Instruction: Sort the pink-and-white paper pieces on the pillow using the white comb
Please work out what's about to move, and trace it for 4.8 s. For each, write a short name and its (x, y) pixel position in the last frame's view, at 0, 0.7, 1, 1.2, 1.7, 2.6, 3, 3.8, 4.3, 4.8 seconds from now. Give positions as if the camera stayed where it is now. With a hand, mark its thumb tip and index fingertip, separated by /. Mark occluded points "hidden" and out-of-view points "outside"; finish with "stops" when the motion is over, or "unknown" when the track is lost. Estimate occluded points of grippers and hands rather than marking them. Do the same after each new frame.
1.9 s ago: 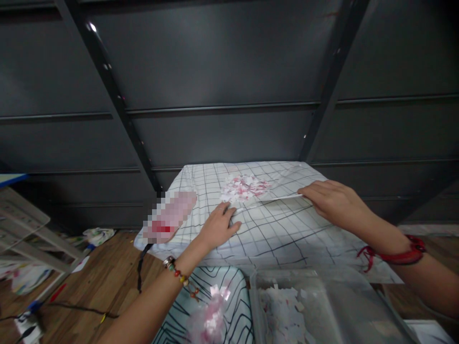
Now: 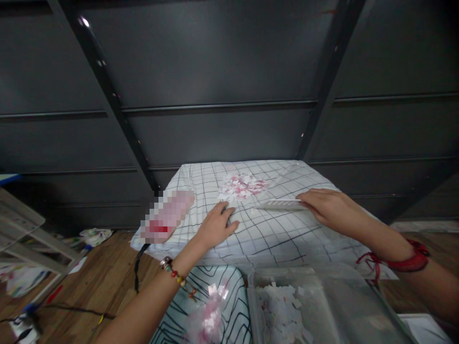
white slotted plastic comb: (278, 204) (279, 209) (277, 203) (277, 218) (275, 216) (271, 213) (272, 210) (288, 211) (257, 244) (269, 207)
left hand: (237, 222)/(235, 210) (237, 222)/(235, 209) (237, 222)/(236, 209) (236, 222)/(243, 213) (237, 223)/(243, 216) (236, 223)/(238, 208) (237, 227)/(238, 206) (232, 226)/(239, 205) (215, 236)/(218, 216) (215, 229)/(217, 210)
right hand: (306, 202)/(300, 205) (304, 207)/(300, 211) (302, 203)/(296, 206) (312, 214)/(298, 219) (311, 214)/(294, 220) (300, 209)/(290, 212) (296, 205)/(289, 209) (308, 207)/(303, 210) (292, 246)/(277, 251) (288, 204)/(282, 205)

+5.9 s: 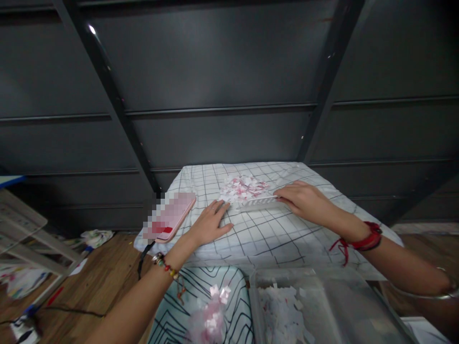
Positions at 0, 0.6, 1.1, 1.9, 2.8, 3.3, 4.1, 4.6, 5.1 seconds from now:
white slotted plastic comb: (258, 204) (257, 199) (258, 199) (259, 199) (260, 200) (259, 211) (246, 236) (246, 240) (249, 237)
left hand: (232, 226)/(230, 206) (232, 226)/(230, 207) (232, 227)/(233, 210) (231, 226)/(233, 212) (232, 226)/(229, 205) (227, 239)/(224, 210) (219, 248)/(217, 215) (218, 253)/(217, 216) (226, 253)/(223, 216)
right hand: (278, 198)/(276, 201) (273, 193)/(269, 195) (274, 193)/(271, 195) (277, 193)/(274, 195) (276, 192)/(271, 194) (279, 207)/(279, 211) (273, 231)/(273, 244) (274, 232)/(270, 244) (274, 229)/(273, 239)

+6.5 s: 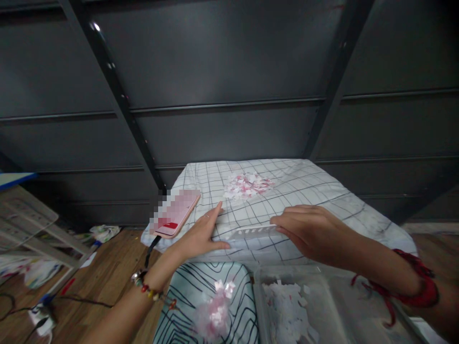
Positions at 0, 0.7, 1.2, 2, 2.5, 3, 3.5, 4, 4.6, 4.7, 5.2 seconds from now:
white slotted plastic comb: (252, 232) (246, 217) (237, 202) (283, 218) (291, 205) (254, 193) (258, 199) (243, 234) (241, 240) (242, 243) (262, 184)
left hand: (230, 249)/(221, 202) (226, 234)/(221, 201) (227, 238)/(220, 200) (247, 244)/(241, 206) (250, 231)/(242, 199) (228, 215)/(224, 196) (226, 235)/(220, 209) (216, 246)/(217, 217) (212, 261)/(215, 217) (211, 263)/(215, 217) (226, 214)/(219, 193)
right hand: (286, 223)/(281, 235) (274, 211)/(268, 214) (254, 191)/(249, 196) (295, 203)/(293, 210) (312, 190)/(306, 197) (278, 187)/(264, 188) (282, 195)/(271, 198) (275, 226)/(262, 233) (279, 242)/(262, 247) (280, 244)/(265, 251) (282, 178)/(274, 181)

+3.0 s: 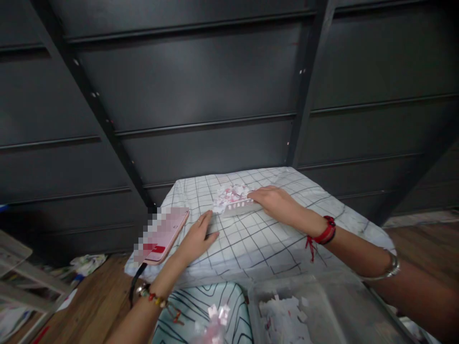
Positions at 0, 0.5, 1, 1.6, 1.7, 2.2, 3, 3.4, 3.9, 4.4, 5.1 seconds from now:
white slotted plastic comb: (240, 207) (245, 214) (229, 253) (228, 260) (228, 264) (246, 198) (252, 187) (249, 192) (247, 197) stops
left hand: (217, 232)/(213, 212) (216, 254)/(209, 227) (206, 268)/(206, 235) (202, 286)/(205, 235) (201, 288)/(205, 235) (214, 232)/(208, 210) (234, 220)/(221, 197) stops
right hand: (262, 200)/(250, 202) (266, 208)/(257, 211) (260, 241)/(248, 250) (263, 258)/(248, 265) (265, 260)/(250, 270) (264, 192)/(258, 195) (269, 181)/(262, 175) (260, 185)/(254, 182) stops

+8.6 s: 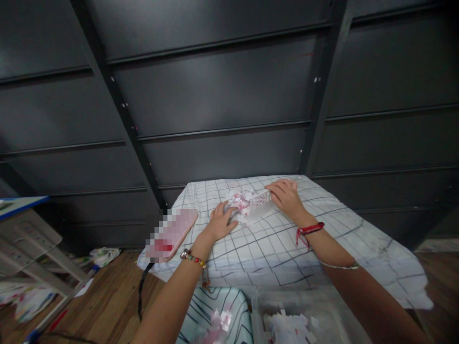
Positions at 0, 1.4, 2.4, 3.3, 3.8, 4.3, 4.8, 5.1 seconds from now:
white slotted plastic comb: (261, 204) (253, 220) (233, 248) (254, 210) (257, 213) (257, 224) (238, 248) (234, 259)
left hand: (237, 222)/(238, 210) (221, 254)/(218, 224) (215, 265)/(212, 227) (226, 245)/(219, 215) (236, 243)/(228, 210) (218, 263)/(216, 222) (214, 267)/(213, 224) (211, 271)/(212, 225)
right hand: (272, 192)/(265, 190) (274, 215)/(263, 217) (265, 243)/(249, 244) (269, 203)/(262, 204) (275, 203)/(265, 204) (277, 215)/(268, 213) (267, 241)/(258, 249) (260, 251)/(253, 259)

